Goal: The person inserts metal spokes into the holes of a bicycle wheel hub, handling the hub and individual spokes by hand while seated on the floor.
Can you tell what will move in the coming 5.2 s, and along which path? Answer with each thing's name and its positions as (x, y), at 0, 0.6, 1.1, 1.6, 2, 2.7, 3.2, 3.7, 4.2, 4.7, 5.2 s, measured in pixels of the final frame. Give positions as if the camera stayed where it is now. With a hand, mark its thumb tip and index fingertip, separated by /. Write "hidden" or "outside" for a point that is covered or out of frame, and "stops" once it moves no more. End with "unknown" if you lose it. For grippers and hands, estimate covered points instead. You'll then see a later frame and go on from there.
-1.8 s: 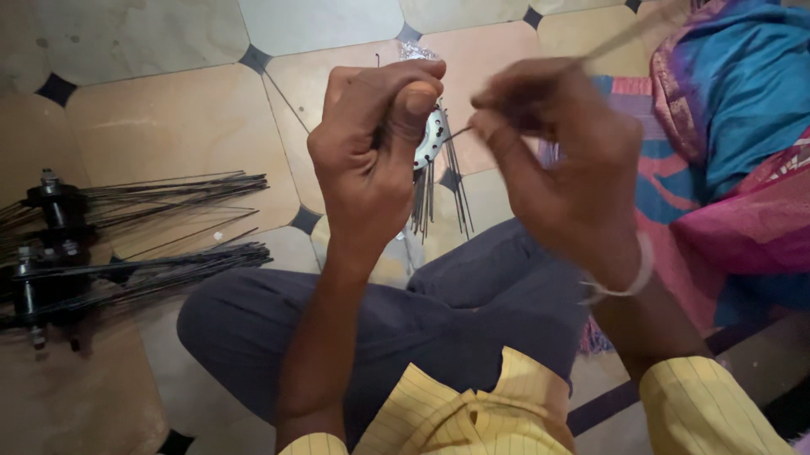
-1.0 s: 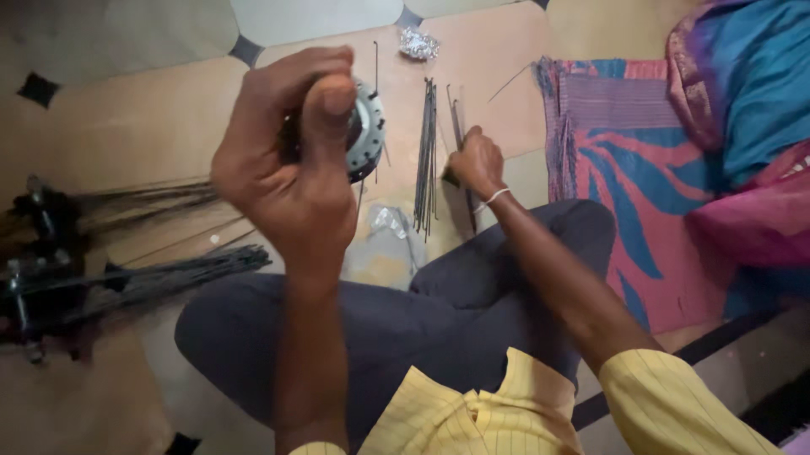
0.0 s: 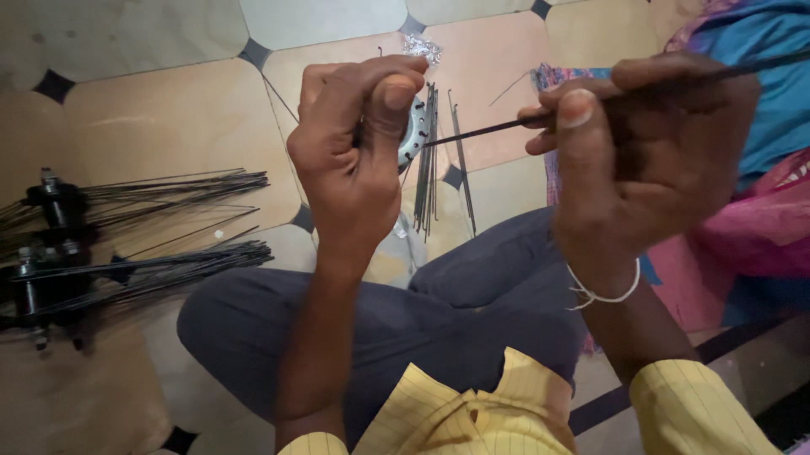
black and silver wheel hub: (405, 130) (409, 132) (407, 130) (398, 121) (388, 126) (406, 147) (415, 156) (423, 162) (410, 161) (404, 147) (473, 169)
few black spokes: (576, 111) (550, 106) (480, 70) hidden hidden hidden hidden hidden hidden hidden hidden
pair of black spokes: (463, 167) (463, 167) (463, 167) (456, 147) (515, 127) (613, 155) (603, 168) (629, 181) (582, 129) hidden hidden
left hand: (412, 84)/(420, 84) (406, 85)/(418, 84) (396, 84)/(407, 86) (393, 73)/(388, 78) (376, 68)/(394, 77) (397, 103)/(418, 103) (411, 116)/(431, 116) (423, 127)/(440, 125) (399, 115)/(425, 116) (395, 95)/(409, 105) (488, 116)/(486, 125)
right hand: (585, 90)/(635, 84) (554, 75)/(575, 59) (498, 95)/(498, 67) (444, 140)/(460, 129) (523, 74)/(526, 68) (729, 138)/(683, 119) (664, 127)/(657, 95) (645, 121)/(644, 108) (578, 91)/(596, 80) (435, 171)/(442, 161) (475, 179)/(503, 103)

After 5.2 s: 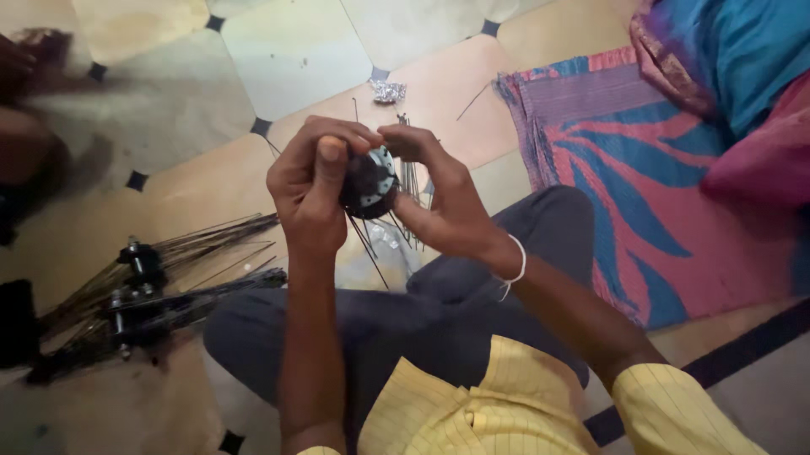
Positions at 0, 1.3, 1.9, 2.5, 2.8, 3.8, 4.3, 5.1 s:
black and silver wheel hub: (368, 181) (377, 162) (361, 146) (431, 170) (437, 169) (425, 199) (454, 155) (374, 152)
left hand: (330, 140)/(360, 147) (353, 98)/(360, 101) (320, 75)/(330, 82) (337, 73)/(317, 34) (443, 82)/(446, 60) (196, 34)/(303, 79) outside/(401, 61) outside/(256, 54)
right hand: (396, 190)/(386, 129) (398, 173)/(407, 126) (440, 194)/(437, 163) outside (440, 28)/outside (446, 137)/(448, 129) (488, 12)/outside (402, 197)/(410, 194)

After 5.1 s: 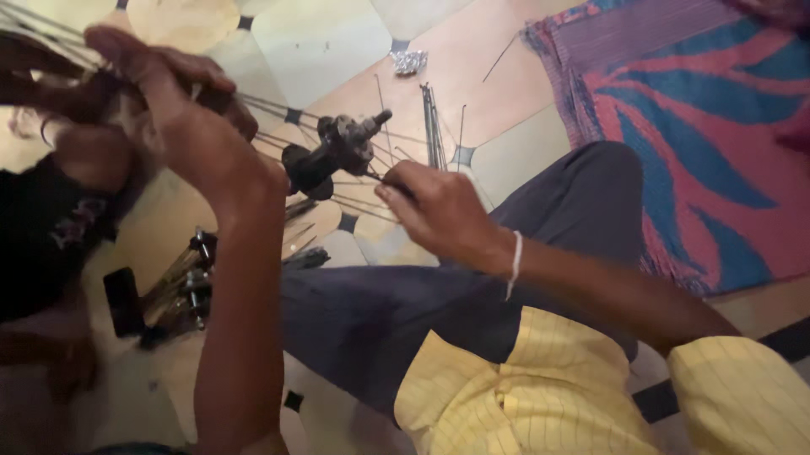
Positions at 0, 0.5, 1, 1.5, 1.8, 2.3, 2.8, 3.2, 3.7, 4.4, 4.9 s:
black and silver wheel hub: (329, 157) (340, 161) (358, 189) (332, 182) (331, 188) (307, 183) (320, 186) (323, 186) (323, 187) (311, 193) (306, 197)
small bunch of black spokes: hidden hidden hidden hidden hidden (494, 166) (492, 167) (492, 168) (494, 165) (487, 121) (484, 58)
bundle of black spokes: (434, 133) (434, 133) (434, 133) (450, 159) (458, 157) (442, 154) stops
left hand: (116, 61)/(203, 90) (155, 48)/(242, 99) (220, 102)/(285, 134) (158, 144)/(215, 171) (152, 181)/(208, 197) (164, 190)/(219, 204) (175, 187)/(233, 202) (180, 189)/(236, 199) (183, 189)/(235, 196) (174, 189)/(225, 201) (171, 197)/(221, 208)
right hand: (380, 195)/(393, 189) (387, 177)/(368, 197) (376, 40)/(371, 41) (446, 166)/(464, 156) (465, 156)/(471, 151) (492, 159)/(494, 158) (491, 156)/(491, 159) (492, 154)/(490, 159) (495, 155)/(497, 155) (489, 135)/(478, 132) (489, 72)/(492, 69)

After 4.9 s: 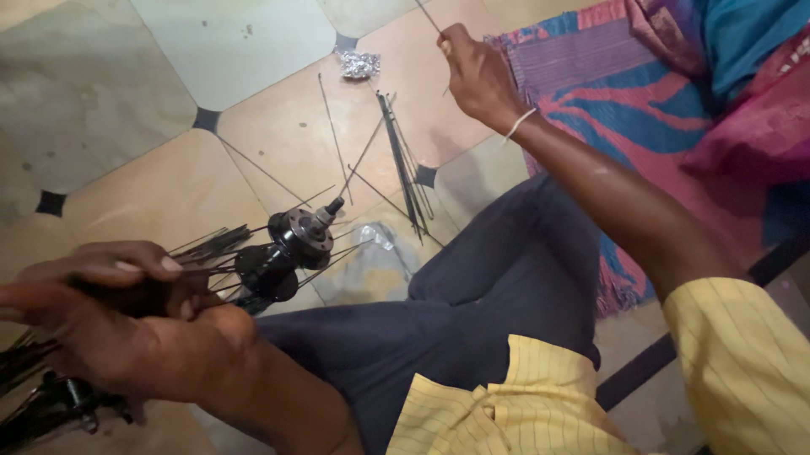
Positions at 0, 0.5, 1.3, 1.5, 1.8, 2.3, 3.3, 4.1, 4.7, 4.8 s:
black and silver wheel hub: (286, 254) (237, 260) (255, 274) (254, 272) (232, 288) (199, 278) (201, 273) (271, 247) (281, 245) (279, 243)
small bunch of black spokes: (440, 35) (414, 116) (364, 157) (382, 121) (356, 105) (292, 99) (403, 141) (440, 103) (514, 76) (505, 78)
left hand: (33, 314)/(133, 294) outside/(66, 334) (79, 343)/(135, 354) (14, 415)/(72, 381) (42, 427)/(96, 386) (113, 396)/(161, 366) (188, 390)/(236, 367) (44, 329)/(132, 304) (22, 288)/(121, 295) (24, 290)/(121, 296)
right hand: (446, 54)/(448, 50) (400, 128)/(398, 114) (376, 158)/(351, 148) (371, 134)/(361, 121) (355, 108)/(356, 95) (283, 109)/(286, 97) (402, 151)/(407, 148) (441, 108)/(443, 98) (496, 75)/(482, 83) (485, 81)/(476, 88)

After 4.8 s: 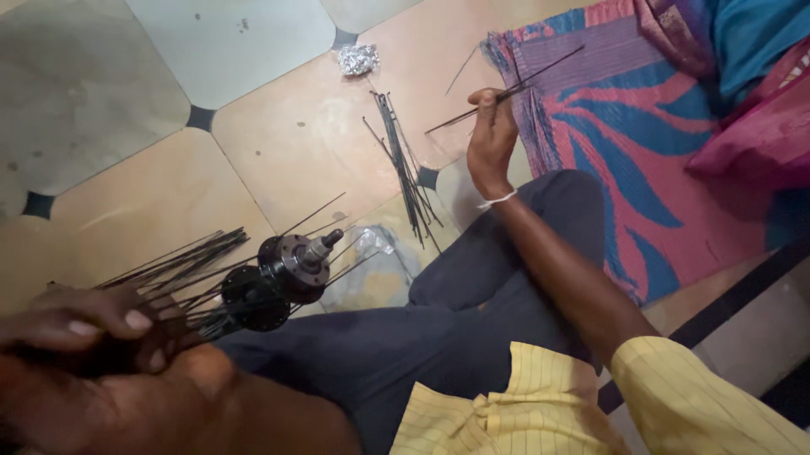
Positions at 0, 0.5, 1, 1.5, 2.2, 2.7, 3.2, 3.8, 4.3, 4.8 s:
black and silver wheel hub: (276, 279) (291, 284) (291, 278) (329, 245) (334, 253) (301, 237) (250, 250) (250, 263) (253, 251) (257, 240)
small bunch of black spokes: (505, 92) (526, 85) (492, 95) (592, 182) (481, 233) (519, 202) (381, 175) (338, 196) (278, 163) (349, 182)
left hand: outside/(106, 348) outside/(110, 326) outside/(96, 312) (28, 225)/(140, 245) (58, 198)/(166, 229) (14, 217)/(110, 233) outside/(50, 273) outside/(52, 274) outside/(58, 268) outside/(60, 262)
right hand: (486, 95)/(475, 101) (514, 79)/(502, 82) (483, 96)/(482, 101) (674, 193)/(619, 169) (468, 224)/(446, 198) (485, 187)/(462, 157) (324, 194)/(302, 160) (257, 252)/(263, 217) (288, 198)/(240, 180) (366, 164)/(368, 121)

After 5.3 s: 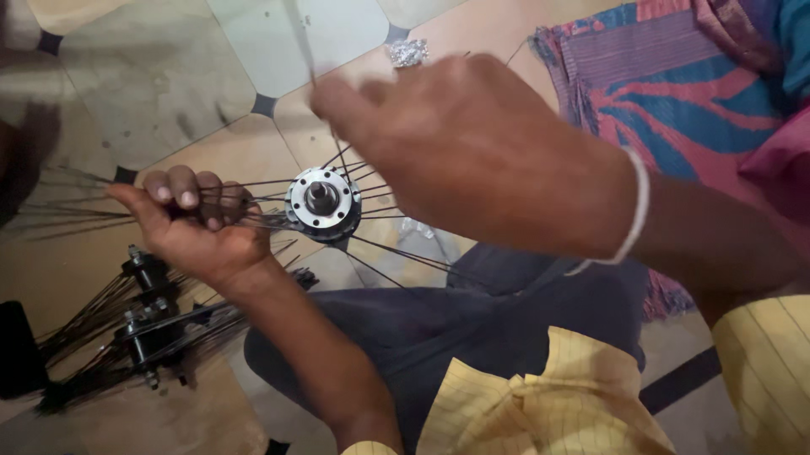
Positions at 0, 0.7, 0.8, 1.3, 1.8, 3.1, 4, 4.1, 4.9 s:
black and silver wheel hub: (323, 203) (332, 191) (333, 190) (332, 184) (332, 181) (323, 182) (317, 206) (315, 209) (330, 194)
small bunch of black spokes: (323, 101) (410, 45) (374, 55) (380, 54) (368, 108) hidden hidden hidden hidden
bundle of black spokes: (442, 193) (442, 193) (442, 193) (442, 193) (442, 193) (442, 193) (440, 152) (441, 153) (475, 139)
left hand: (102, 196)/(166, 205) (114, 194)/(173, 197) (112, 194)/(173, 198) (107, 196)/(170, 197) (108, 196)/(169, 196) (88, 209)/(164, 207) (73, 225)/(160, 224) (69, 224)/(156, 223) (94, 205)/(176, 209)
right hand: (366, 140)/(353, 106) (378, 65)/(411, 86) (347, 79)/(360, 75) (379, 98)/(363, 65) (365, 76)/(372, 49) (443, 50)/(451, 35) (451, 144)/(457, 130) (454, 142)/(460, 129) (486, 128)/(484, 124)

